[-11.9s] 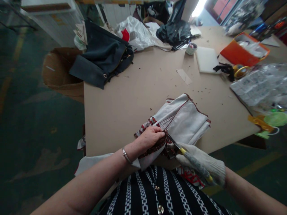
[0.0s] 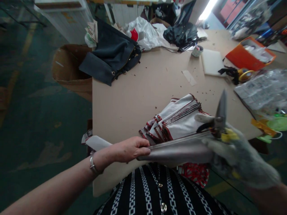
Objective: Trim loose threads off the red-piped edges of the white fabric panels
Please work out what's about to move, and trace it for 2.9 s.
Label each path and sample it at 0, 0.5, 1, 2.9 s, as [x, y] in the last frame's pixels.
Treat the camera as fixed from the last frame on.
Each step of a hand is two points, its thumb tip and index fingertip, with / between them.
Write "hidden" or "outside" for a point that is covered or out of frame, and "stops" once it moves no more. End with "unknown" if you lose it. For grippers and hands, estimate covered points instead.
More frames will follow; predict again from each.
yellow-handled scissors: hidden [242, 99] [191, 153] [281, 109]
white fabric panel with red piping: [179, 150] [202, 127] [196, 125] hidden
left hand: [153, 151]/[149, 155] [176, 132]/[172, 137] [172, 128]/[171, 130] [171, 156]/[164, 156]

